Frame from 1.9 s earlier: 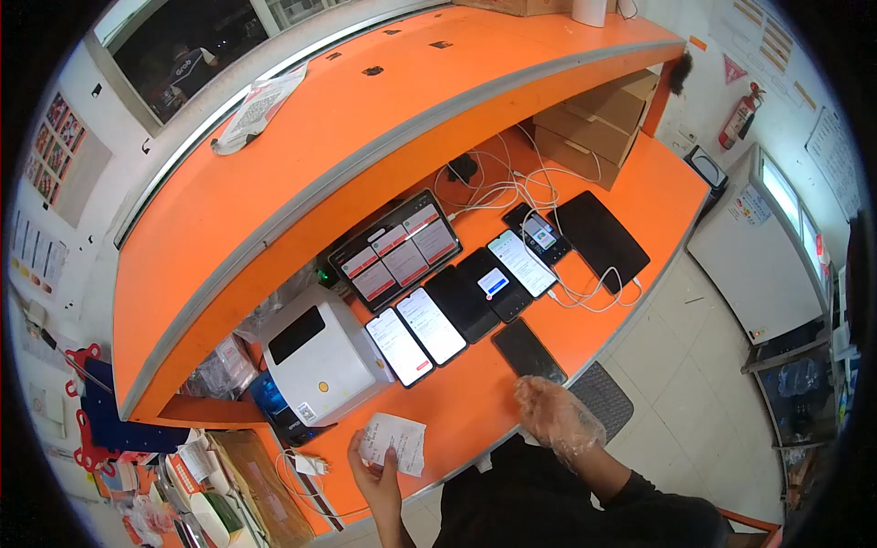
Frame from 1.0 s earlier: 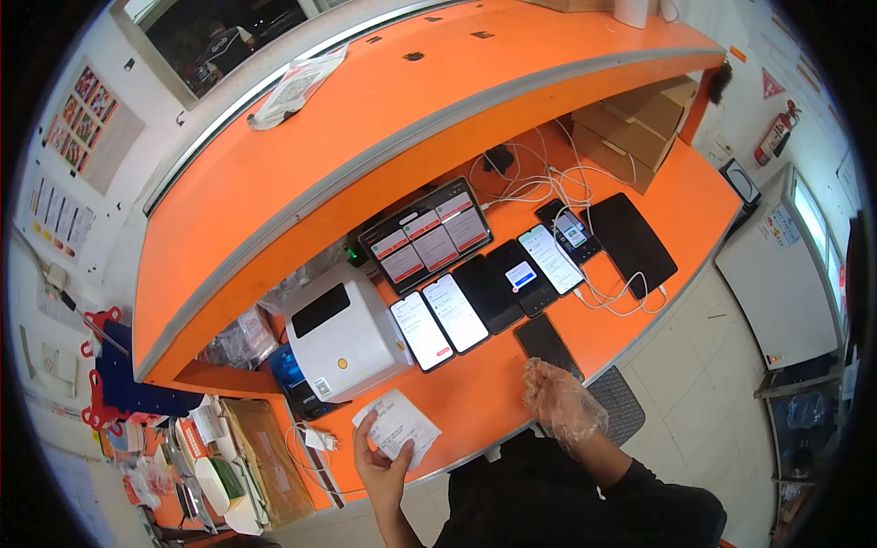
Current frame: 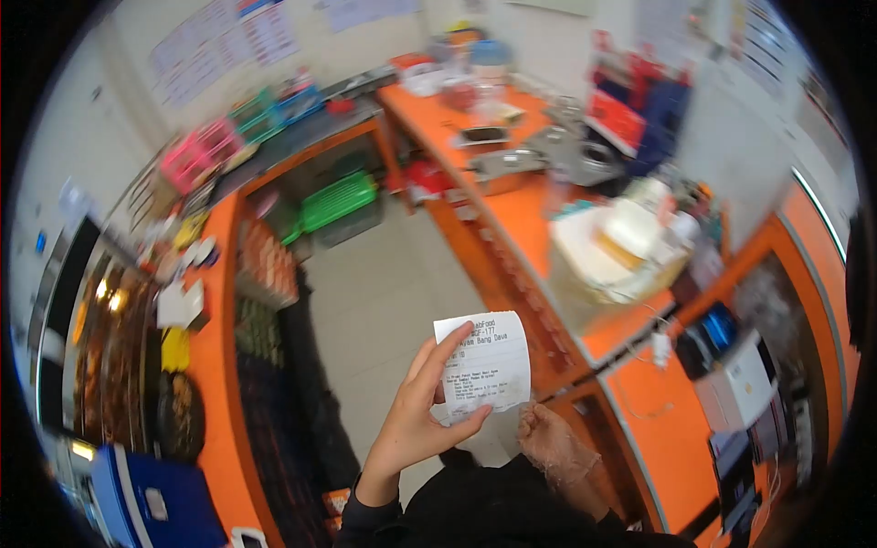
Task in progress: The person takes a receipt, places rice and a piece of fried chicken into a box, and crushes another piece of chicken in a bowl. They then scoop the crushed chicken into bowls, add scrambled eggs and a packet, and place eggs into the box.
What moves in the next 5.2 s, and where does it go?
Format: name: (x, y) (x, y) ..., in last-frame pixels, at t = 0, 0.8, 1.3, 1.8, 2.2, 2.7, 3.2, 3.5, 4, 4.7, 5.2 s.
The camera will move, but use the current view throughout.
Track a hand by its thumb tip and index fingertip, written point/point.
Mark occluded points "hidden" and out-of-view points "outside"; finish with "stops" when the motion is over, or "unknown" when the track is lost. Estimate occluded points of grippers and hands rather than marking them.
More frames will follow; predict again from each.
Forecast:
short printed order receipt: (484, 363) (185, 258) (163, 280) (159, 291) (167, 292) (218, 324) stops
white cardboard takeaway box: hidden (196, 320) (196, 320) (194, 320) (198, 320) (191, 317) (167, 332) stops
sliding glass door of the food warmer: hidden (120, 408) (120, 408) (120, 408) (120, 408) (120, 408) (110, 405) (109, 389) (106, 333) stops
piece of fried chicken: hidden hidden hidden hidden hidden hidden hidden hidden hidden (105, 374) (165, 426)
left hand: (484, 409)/(468, 329) (194, 264)/(175, 254) (170, 278)/(155, 286) (168, 282)/(151, 300) (173, 288)/(160, 303) (223, 320)/(218, 321) (214, 433)/(206, 437) (221, 453)/(218, 460) (213, 454)/(215, 461) (223, 455)/(223, 457) (225, 457)/(223, 456)
right hand: (536, 407)/(533, 409) (298, 241)/(296, 242) (215, 251)/(216, 253) (202, 296)/(198, 303) (207, 300)/(205, 304) (203, 303)/(202, 307) (123, 406)/(118, 412) (120, 424)/(114, 429) (117, 387)/(110, 385) (111, 376)/(104, 371) (171, 425)/(169, 422)

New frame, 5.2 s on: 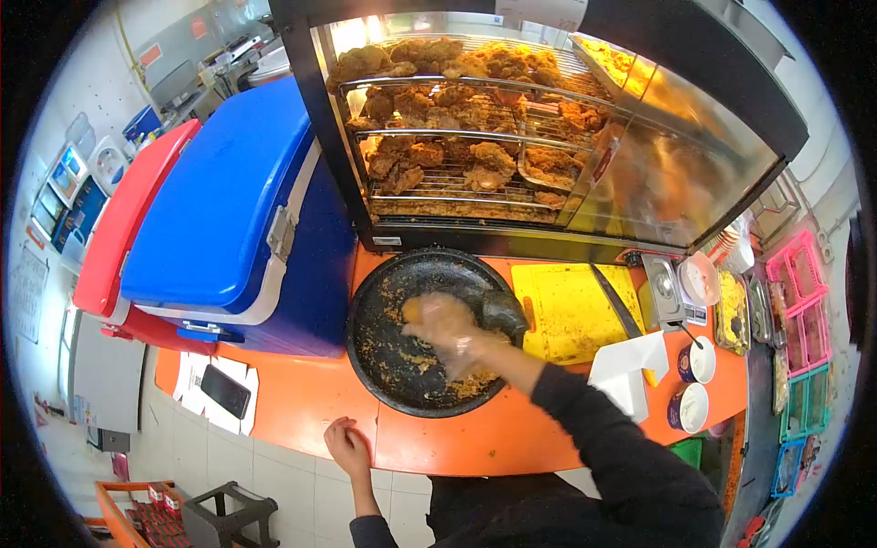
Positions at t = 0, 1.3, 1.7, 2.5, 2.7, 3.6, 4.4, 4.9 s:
piece of fried chicken: (414, 311) (378, 339) (378, 339) (378, 339) (378, 339) (378, 339) (472, 350) (663, 406)
dark stone pestle: (504, 312) (434, 299) (390, 324) (397, 297) (395, 347) (460, 285) (501, 302) hidden
left hand: (350, 432)/(352, 426) (391, 520)/(388, 514) (388, 515)/(385, 511) (390, 515)/(388, 510) (390, 515)/(388, 510) (385, 508)/(382, 502) (385, 496)/(382, 490) (482, 524)/(479, 516)
right hand: (416, 326)/(428, 305) (423, 319)/(434, 283) (383, 338)/(395, 306) (389, 311)/(406, 284) (391, 347)/(407, 328) (448, 301)/(457, 277) (486, 337)/(469, 318) (639, 417)/(638, 394)

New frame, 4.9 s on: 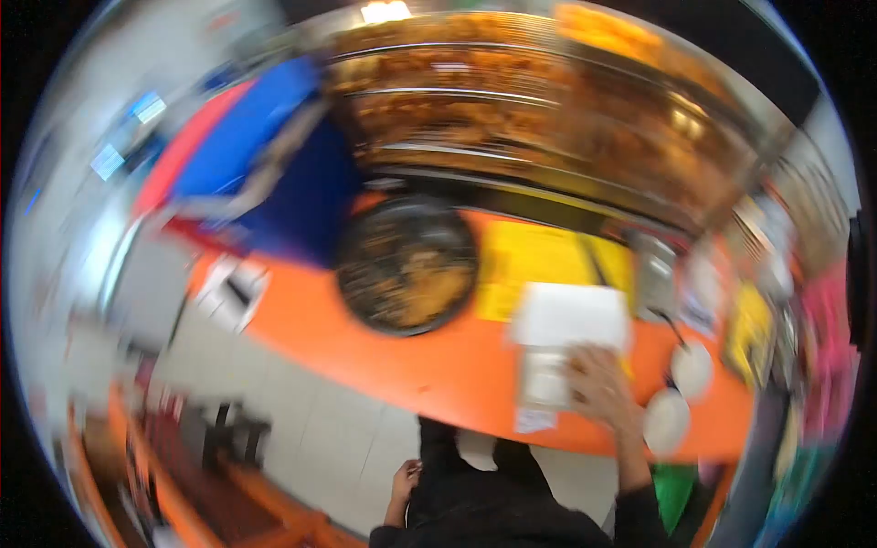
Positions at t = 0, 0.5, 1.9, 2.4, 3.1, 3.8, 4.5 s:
long printed receipt: hidden hidden outside outside outside (137, 512) (225, 383)
left hand: (414, 469)/(416, 461) (351, 530)/(350, 525) outside outside outside (138, 516)/(137, 516) (206, 388)/(185, 362)
right hand: (571, 393)/(572, 364) (283, 492)/(267, 485) (164, 468)/(164, 472) (162, 525)/(163, 528) outside (121, 507)/(124, 508) (314, 486)/(317, 478)

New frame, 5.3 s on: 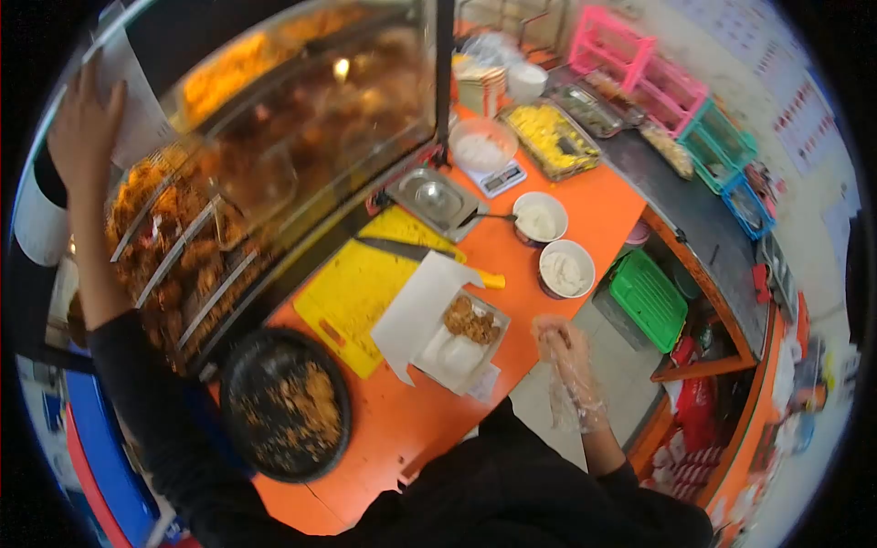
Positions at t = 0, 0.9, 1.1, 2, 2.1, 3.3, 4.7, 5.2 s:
sliding glass door of the food warmer: (302, 137) (302, 137) (302, 137) (222, 194) (185, 240) stops
long printed receipt: (134, 103) (93, 138) (92, 143) (68, 157) stops
stack of white plastic divided trays: (526, 81) (526, 81) (526, 81) (526, 81) (526, 81) hidden (659, 260) (647, 261)
right hand: (546, 330)/(540, 326) (503, 307)/(493, 300) (478, 270)/(470, 258) (194, 287)/(192, 279) (272, 288)/(273, 284) unknown

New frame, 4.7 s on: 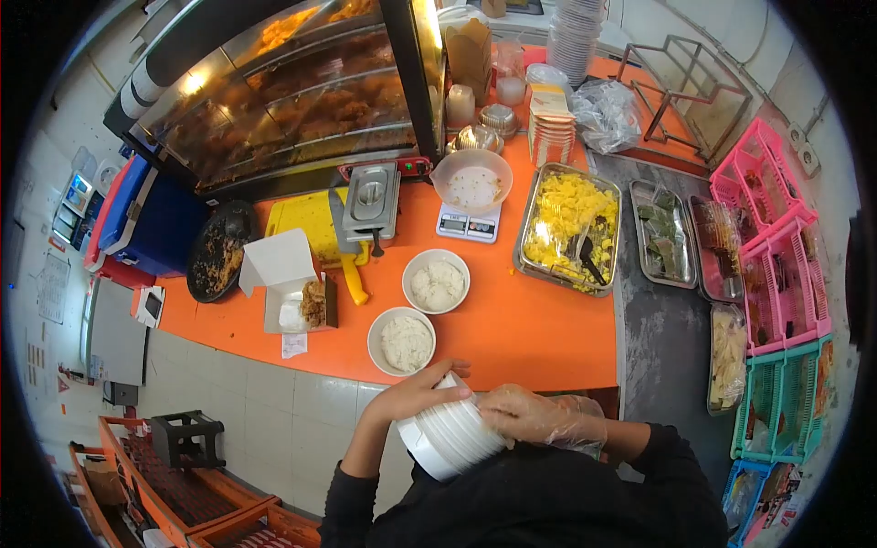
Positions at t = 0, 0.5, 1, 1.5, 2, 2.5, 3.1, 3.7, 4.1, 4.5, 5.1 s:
stack of white plastic divided trays: (451, 432) (456, 418) (446, 418) (455, 414) (450, 431) (441, 417) (623, 163) (612, 159) stops
round plastic divided tray: hidden hidden hidden hidden (496, 388) (548, 332) (548, 332) (548, 333) (557, 364) (439, 353) (388, 329)
left hand: (469, 393)/(467, 369) (473, 384)/(461, 346) (460, 377)/(457, 351) (479, 376)/(466, 348) (472, 400)/(454, 342) (406, 382)/(435, 358) (508, 326)/(501, 325) (531, 357)/(516, 362) (531, 374)/(522, 374) (367, 388)/(373, 380) (392, 344)/(377, 315)
right hand: (480, 419)/(494, 432) (479, 399)/(475, 406) (517, 338)/(524, 328) (486, 401)/(471, 385) (529, 405)/(516, 384) (511, 373)/(504, 360) (642, 176)/(644, 177) (630, 208)/(634, 205) (573, 351)/(578, 349) (461, 344)/(463, 325) (380, 348)/(376, 318)

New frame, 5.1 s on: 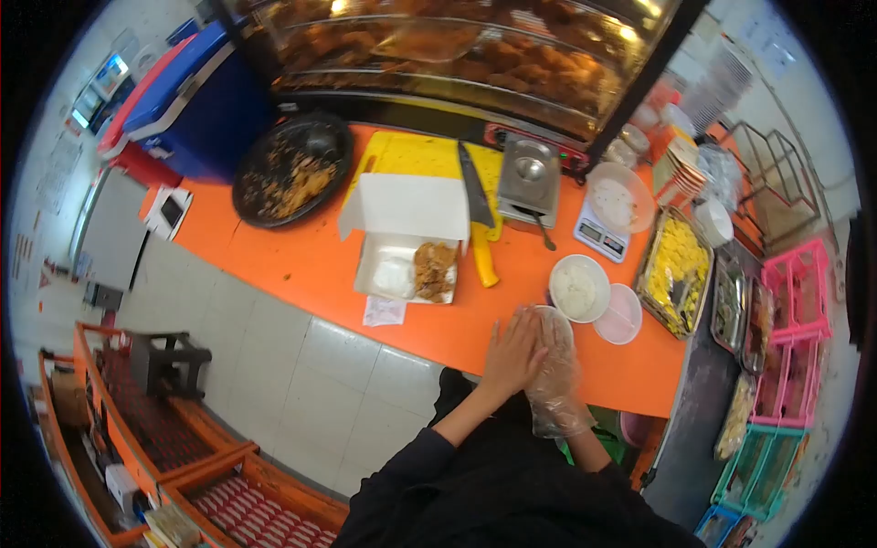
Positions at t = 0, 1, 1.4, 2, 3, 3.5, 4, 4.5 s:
long printed receipt: outside outside outside outside (193, 7) (464, 353) (483, 359) (515, 372)
round plastic divided tray: (618, 314) (574, 286) (582, 290) (589, 283) stops
round plastic divided tray: (548, 333) (533, 343) (533, 343) (533, 343) (533, 343) (525, 319) (516, 312) (517, 294)
paper bowl of rice: (543, 342) (543, 342) (543, 342) (543, 342) (543, 342) (523, 323) (515, 315) (516, 297)
left hand: (540, 347)/(531, 312) (540, 352)/(528, 317) (515, 342)/(493, 320) (240, 53)/(244, 40) (179, 29)/(174, 7) (467, 378)/(462, 351) (484, 377)/(486, 356) (515, 362)/(510, 342)
right hand: (537, 352)/(545, 320) (580, 297)/(579, 284) (581, 287)/(577, 268) (600, 309)/(609, 292) (604, 357)/(617, 342) (505, 368)/(505, 354) (602, 318)/(612, 305) (539, 338)/(541, 331)

